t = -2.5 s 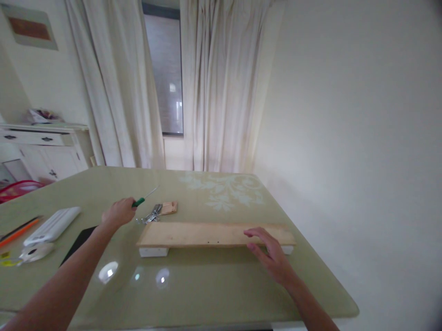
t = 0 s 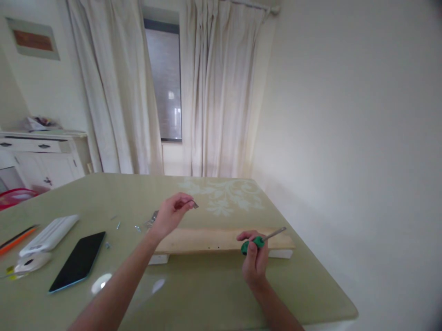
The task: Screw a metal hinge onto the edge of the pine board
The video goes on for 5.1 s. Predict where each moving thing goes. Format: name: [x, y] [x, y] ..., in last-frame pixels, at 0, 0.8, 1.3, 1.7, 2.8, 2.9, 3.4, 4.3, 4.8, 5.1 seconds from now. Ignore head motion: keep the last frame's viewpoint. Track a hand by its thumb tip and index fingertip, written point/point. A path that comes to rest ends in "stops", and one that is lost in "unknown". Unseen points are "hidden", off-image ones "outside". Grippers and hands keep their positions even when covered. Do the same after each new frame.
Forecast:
green-handled screwdriver: [260, 242] [239, 250] [234, 252] [232, 256] [233, 259] [234, 259] [235, 259] [228, 263] [230, 263] [232, 263]
small metal hinge: [194, 204] [222, 241] [221, 240] [219, 243] [220, 247] stops
left hand: [192, 203]/[192, 201] [215, 253]/[221, 249] [213, 245]/[218, 242] [213, 243]/[218, 240] [217, 249]/[222, 246] [218, 249]/[222, 247] [218, 251]/[223, 249] [217, 248]/[225, 236] [220, 252]/[223, 231] [220, 252]/[223, 231]
right hand: [251, 240]/[247, 240] [229, 244]/[224, 238] [225, 245]/[221, 239] [223, 249]/[219, 242] [224, 251]/[221, 252] [223, 251]/[221, 253] [224, 252]/[222, 252] [222, 251]/[219, 248] stops

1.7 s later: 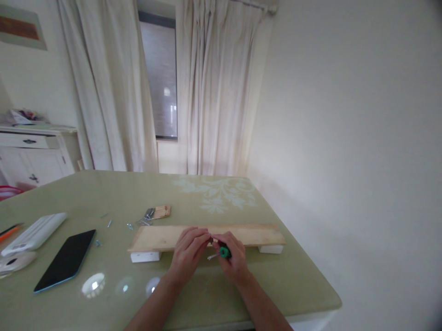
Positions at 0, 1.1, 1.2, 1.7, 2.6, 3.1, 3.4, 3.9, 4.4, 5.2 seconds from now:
green-handled screwdriver: [224, 252] [225, 255] [225, 255] [227, 255] [220, 259] [222, 259] [223, 259] [222, 261] [223, 262] [224, 266]
left hand: [205, 240]/[210, 236] [210, 245]/[214, 243] [210, 246]/[214, 243] [210, 247]/[215, 246] [209, 245]/[217, 232] [213, 248]/[216, 227] [212, 248]/[216, 228] [210, 248]/[216, 228] [210, 247]/[217, 230] [212, 250]/[220, 233]
right hand: [215, 245]/[211, 239] [216, 247]/[213, 248] [215, 248]/[213, 249] [216, 248]/[214, 248] [214, 247]/[211, 245] stops

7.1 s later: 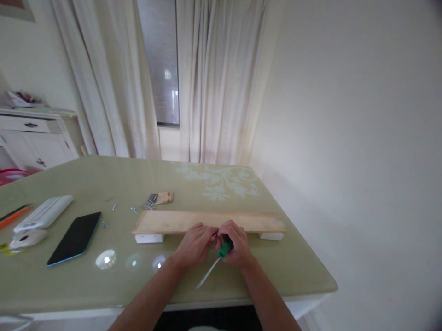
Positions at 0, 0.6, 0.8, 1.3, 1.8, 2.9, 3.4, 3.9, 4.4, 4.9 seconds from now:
green-handled screwdriver: [222, 253] [219, 255] [219, 252] [229, 242] [239, 231] [241, 223] [227, 212] [236, 209] [228, 210] [224, 210]
small metal hinge: [215, 234] [214, 234] [212, 231] [214, 226] [216, 222] [211, 230] stops
left hand: [215, 238]/[219, 239] [210, 233]/[213, 239] [209, 228]/[212, 231] [208, 226]/[209, 218] [209, 225]/[211, 223] [204, 233]/[206, 232] stops
right hand: [219, 239]/[218, 238] [217, 241]/[214, 242] [218, 238]/[213, 237] [220, 228]/[218, 229] [229, 220]/[231, 216] [237, 222]/[242, 214] [224, 215]/[227, 215] [235, 209]/[239, 207] [227, 213]/[231, 209] [223, 214]/[227, 210]

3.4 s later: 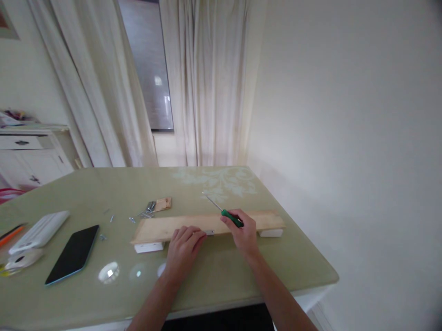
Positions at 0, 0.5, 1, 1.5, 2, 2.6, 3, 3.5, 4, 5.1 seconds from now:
green-handled screwdriver: [225, 213] [233, 209] [225, 211] [222, 211] [215, 215] [214, 217] stops
small silver screw: [103, 236] [103, 236] [103, 236] [103, 236] [103, 236] [114, 230] [120, 226] [126, 222] [137, 200] [203, 227]
left hand: [205, 236]/[205, 235] [205, 235]/[206, 235] [205, 234]/[206, 235] [206, 234]/[207, 236] [205, 235]/[206, 237] [107, 229]/[114, 229] [108, 233]/[111, 235] [120, 225]/[126, 225] [134, 204]/[139, 201] [202, 226]/[206, 229]
right hand: [222, 216]/[225, 216] [233, 209]/[236, 207] [224, 214]/[228, 210] [220, 215]/[224, 210] [214, 215]/[216, 211] [216, 212]/[216, 212] [217, 213]/[217, 212] [216, 214]/[216, 212] [214, 214]/[213, 212] [210, 218]/[209, 211]

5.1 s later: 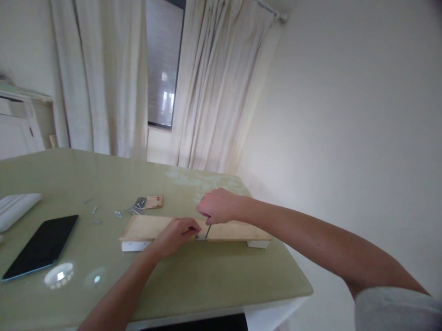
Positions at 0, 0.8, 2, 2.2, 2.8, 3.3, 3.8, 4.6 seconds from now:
green-handled screwdriver: [211, 223] [210, 215] [205, 214] stops
left hand: [196, 230]/[199, 234] [199, 234]/[199, 235] [199, 233]/[195, 235] [200, 239]/[197, 236] [200, 239]/[198, 237] [202, 239]/[198, 235] [202, 239]/[196, 236] [202, 234]/[197, 234]
right hand: [208, 222]/[207, 215] [214, 216]/[211, 212] [205, 216]/[204, 211] [202, 215]/[201, 205] [203, 222]/[196, 209] [200, 215]/[197, 200] [202, 197]/[207, 198] [205, 200]/[201, 187]

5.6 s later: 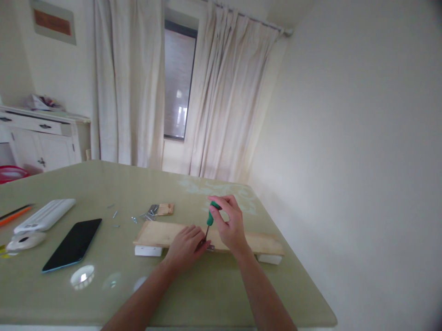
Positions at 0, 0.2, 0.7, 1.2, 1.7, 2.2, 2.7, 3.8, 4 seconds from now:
left hand: [208, 240]/[202, 245] [208, 240]/[200, 247] [211, 247]/[198, 249] [210, 247]/[199, 249] [207, 248]/[200, 248] [208, 249]/[198, 249] [208, 250]/[199, 248] [207, 247]/[196, 250] [208, 247]/[196, 252]
right hand: [213, 208]/[208, 199] [214, 206]/[211, 201] [209, 209]/[204, 197] [214, 212]/[201, 194] [209, 208]/[221, 206] [201, 207]/[215, 201] [204, 213]/[216, 204] [206, 216]/[214, 205] [205, 215]/[211, 206]

